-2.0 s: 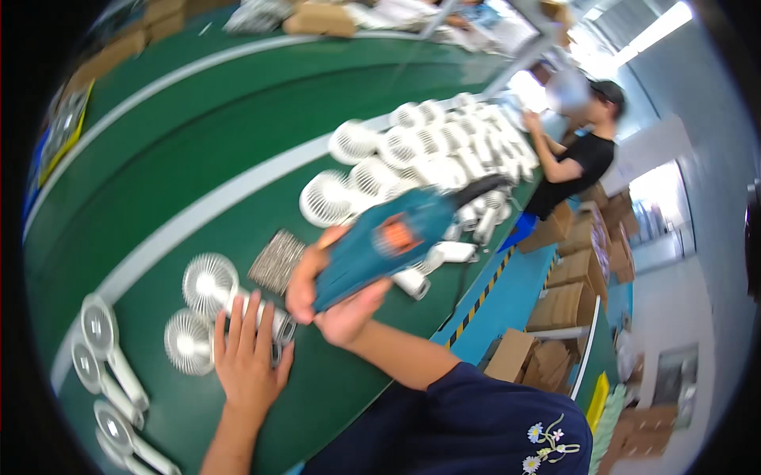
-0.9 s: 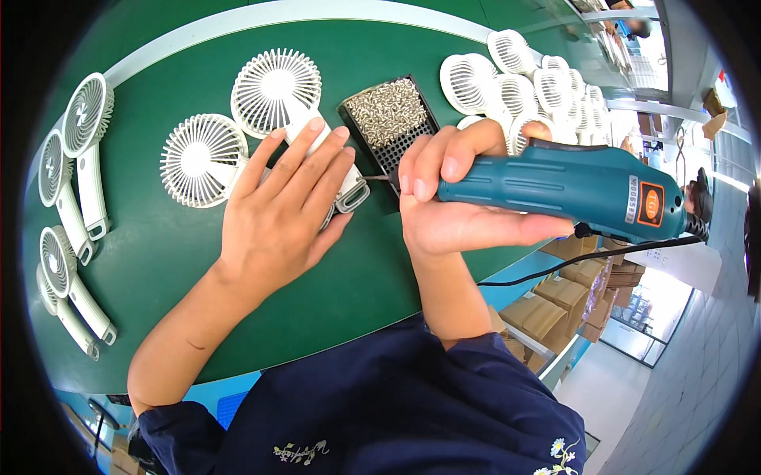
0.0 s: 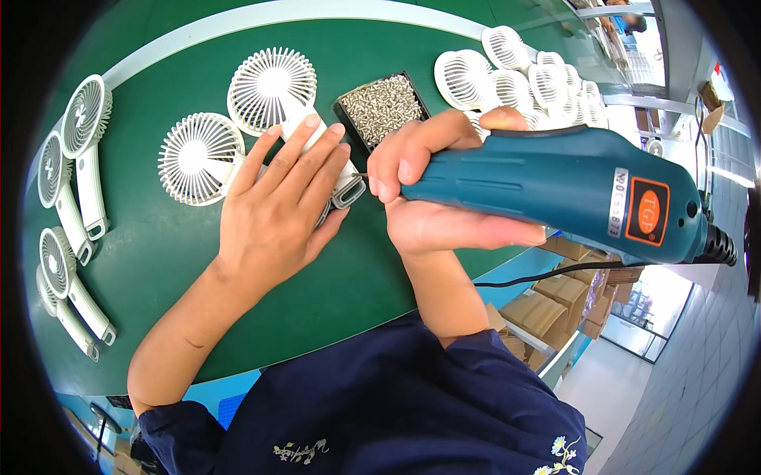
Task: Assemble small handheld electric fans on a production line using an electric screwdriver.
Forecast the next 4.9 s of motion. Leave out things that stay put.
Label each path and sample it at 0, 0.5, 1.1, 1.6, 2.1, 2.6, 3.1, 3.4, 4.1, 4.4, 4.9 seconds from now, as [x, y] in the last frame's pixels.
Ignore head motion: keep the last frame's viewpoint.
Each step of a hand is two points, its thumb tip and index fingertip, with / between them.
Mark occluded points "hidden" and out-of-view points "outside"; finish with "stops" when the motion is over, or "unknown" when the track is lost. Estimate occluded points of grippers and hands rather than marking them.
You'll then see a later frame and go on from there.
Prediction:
teal electric screwdriver: [553, 190] [562, 197] [587, 184] [579, 177] [578, 172] [562, 166] [582, 261] [573, 312] [566, 308] [570, 303] [573, 284]
white handheld fan: hidden hidden hidden hidden hidden [615, 188] [615, 188] [615, 188] [607, 177] [555, 223] [289, 312]
left hand: [331, 207]/[339, 150] [332, 206]/[343, 151] [325, 208]/[338, 181] [323, 208]/[337, 182] [320, 204]/[328, 165] [310, 204]/[317, 149] [518, 166]/[520, 120] [598, 182]/[583, 125] [583, 181]/[598, 134] [486, 239]/[536, 146] [262, 349]/[237, 268]
right hand: [547, 272]/[497, 92] [573, 266]/[551, 121] [596, 225]/[559, 135] [594, 215]/[550, 133] [596, 214]/[514, 153] [570, 209]/[528, 130] [576, 286]/[581, 234] [567, 329]/[575, 290] [564, 325]/[567, 288] [572, 319]/[569, 280] [587, 306]/[576, 252]

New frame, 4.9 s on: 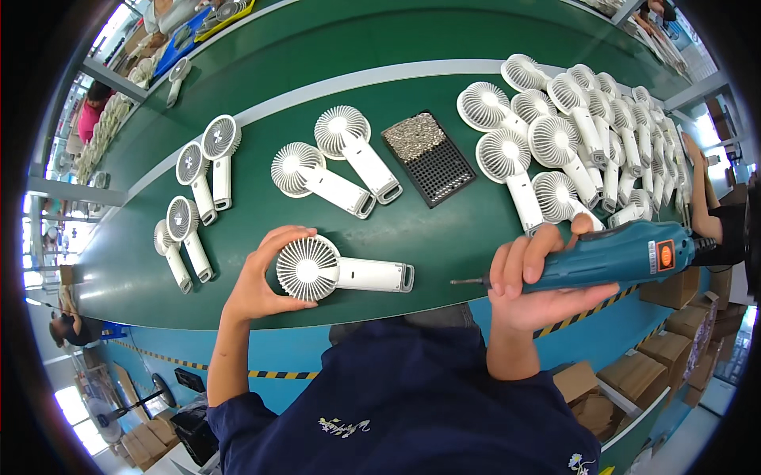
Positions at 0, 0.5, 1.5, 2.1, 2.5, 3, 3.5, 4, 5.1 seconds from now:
teal electric screwdriver: [592, 260] [548, 189] [452, 147] [458, 166] [470, 216] [426, 242] [425, 239] [419, 238] [442, 255]
white handheld fan: [337, 271] [326, 251] [328, 253] stops
left hand: [314, 304]/[309, 234] [312, 288]/[296, 221] [349, 201]/[372, 179] [353, 203]/[375, 182] [354, 259]/[365, 219] [358, 273]/[360, 242] [356, 274]/[359, 243] [357, 274]/[361, 242] [364, 270]/[363, 242]
right hand: [621, 292]/[579, 217] [586, 243]/[524, 123] [497, 197]/[419, 96] [511, 213]/[432, 96] [529, 254]/[465, 154] [475, 312]/[400, 208] [481, 305]/[399, 200] [465, 316]/[388, 215] [521, 337]/[408, 202]

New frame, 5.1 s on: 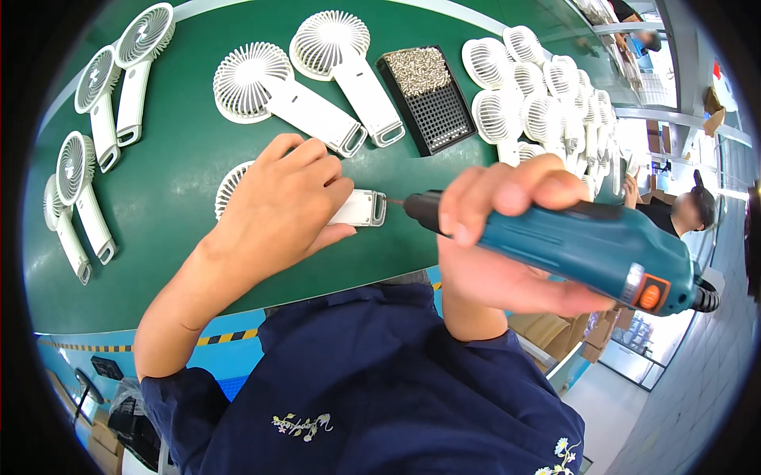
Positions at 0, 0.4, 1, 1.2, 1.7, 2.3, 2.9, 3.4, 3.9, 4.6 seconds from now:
teal electric screwdriver: [559, 246] [532, 265] [533, 281] [530, 278] [562, 237] [609, 221] [579, 234] [547, 229] [540, 222] [530, 189]
white handheld fan: [297, 203] [299, 201] [299, 202] [298, 202] [299, 200] [294, 198] [309, 199] [293, 197] [296, 198] [337, 198]
left hand: [335, 228]/[339, 192] [335, 228]/[348, 189] [335, 228]/[347, 189] [335, 228]/[347, 190] [339, 222]/[350, 186] [416, 179]/[417, 172] [354, 220]/[371, 174] [345, 221]/[348, 193] [348, 222]/[351, 195] [415, 197]/[401, 183]
right hand: [612, 322]/[558, 185] [571, 330]/[498, 220] [572, 343]/[495, 235] [572, 344]/[491, 236] [613, 305]/[576, 194] [640, 276]/[642, 193] [605, 281]/[586, 198] [573, 298]/[495, 169] [563, 308]/[476, 171] [522, 185]/[500, 157]

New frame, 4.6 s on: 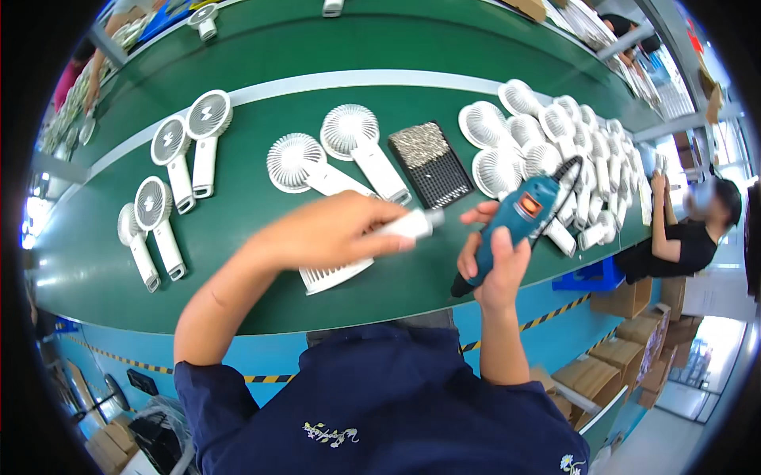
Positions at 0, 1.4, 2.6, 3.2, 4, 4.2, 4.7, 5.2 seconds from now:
teal electric screwdriver: [511, 228] [497, 241] [514, 257] [524, 258] [530, 252] [537, 254] [514, 261] [446, 305]
white handheld fan: [357, 249] [441, 210] [469, 236] [483, 242] [484, 233] [495, 240] [466, 243] [384, 277]
white handheld fan with gray grille: [333, 6] [333, 6] outside [281, 1] [249, 127] [265, 134] [256, 145] [256, 145]
white handheld fan with gray grille: [204, 21] [204, 21] [204, 21] outside [221, 92] [237, 108] [238, 127] [238, 127]
left hand: [408, 244]/[403, 236] [450, 170]/[435, 153] [417, 20]/outside [286, 15]/[261, 17] [219, 164]/[215, 128] [235, 176]/[229, 145] [331, 221]/[334, 157] [378, 268]/[356, 274]
right hand: [500, 225]/[484, 205] [428, 265]/[485, 222] [467, 282]/[494, 249] [483, 285]/[503, 261] [519, 284]/[498, 242] [534, 289]/[500, 258] [499, 299]/[486, 241] [417, 331]/[440, 253]

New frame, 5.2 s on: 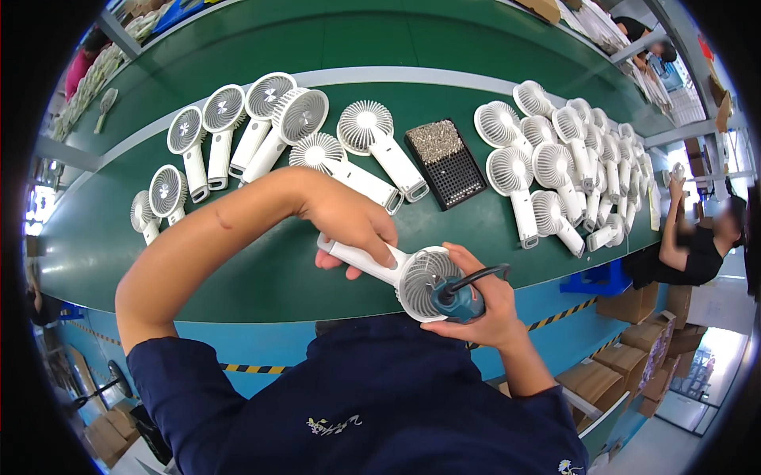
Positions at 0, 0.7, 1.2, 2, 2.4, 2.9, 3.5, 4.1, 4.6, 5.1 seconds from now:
teal electric screwdriver: [459, 299] [458, 261] [396, 261] [399, 271] [370, 257] [319, 253] [293, 238] stops
white handheld fan: [398, 271] [357, 223] [312, 214] [316, 213] [284, 222] [179, 247] [309, 165] [376, 114] [390, 99] [391, 100]
left hand: [394, 261]/[371, 266] [346, 238]/[353, 205] [314, 221]/[338, 210] [357, 227]/[347, 233] [322, 227]/[317, 235] [178, 265]/[194, 228] [316, 176]/[335, 156] [399, 96]/[406, 118] [419, 90]/[426, 118] [415, 87]/[430, 119]
right hand: [428, 325]/[454, 250] [425, 286]/[437, 250] [357, 291]/[367, 273] [359, 282]/[366, 274] [337, 278]/[342, 275] [317, 270]/[325, 237] [355, 253]/[375, 222] [421, 175]/[416, 195] [442, 168]/[408, 195] [445, 167]/[411, 191]

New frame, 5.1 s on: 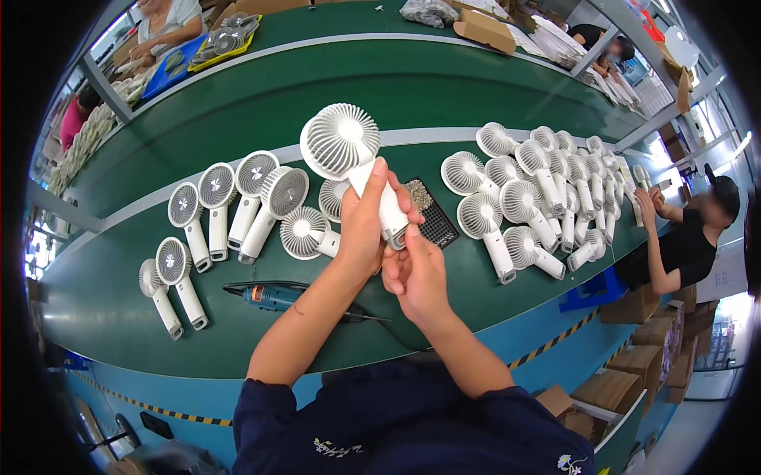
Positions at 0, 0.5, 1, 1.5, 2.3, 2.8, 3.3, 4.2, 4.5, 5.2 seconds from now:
white handheld fan: [359, 172] [343, 206] [357, 178] [375, 158] [351, 173] [320, 216] [322, 215] [328, 212] [348, 220] [367, 222]
left hand: [377, 159]/[395, 184] [343, 189]/[367, 204] [383, 165]/[381, 180] [399, 145]/[403, 161] [379, 212]/[388, 181] [345, 265]/[362, 217] [342, 264]/[358, 227] [346, 254]/[361, 225] [357, 264]/[369, 236] [371, 265]/[359, 220]
right hand: [415, 224]/[387, 250] [372, 250]/[386, 223] [397, 214]/[408, 213] [415, 197]/[426, 202] [398, 230]/[403, 203] [361, 283]/[362, 236] [358, 281]/[358, 243] [359, 279]/[360, 239] [357, 254]/[370, 191] [359, 262]/[362, 233]

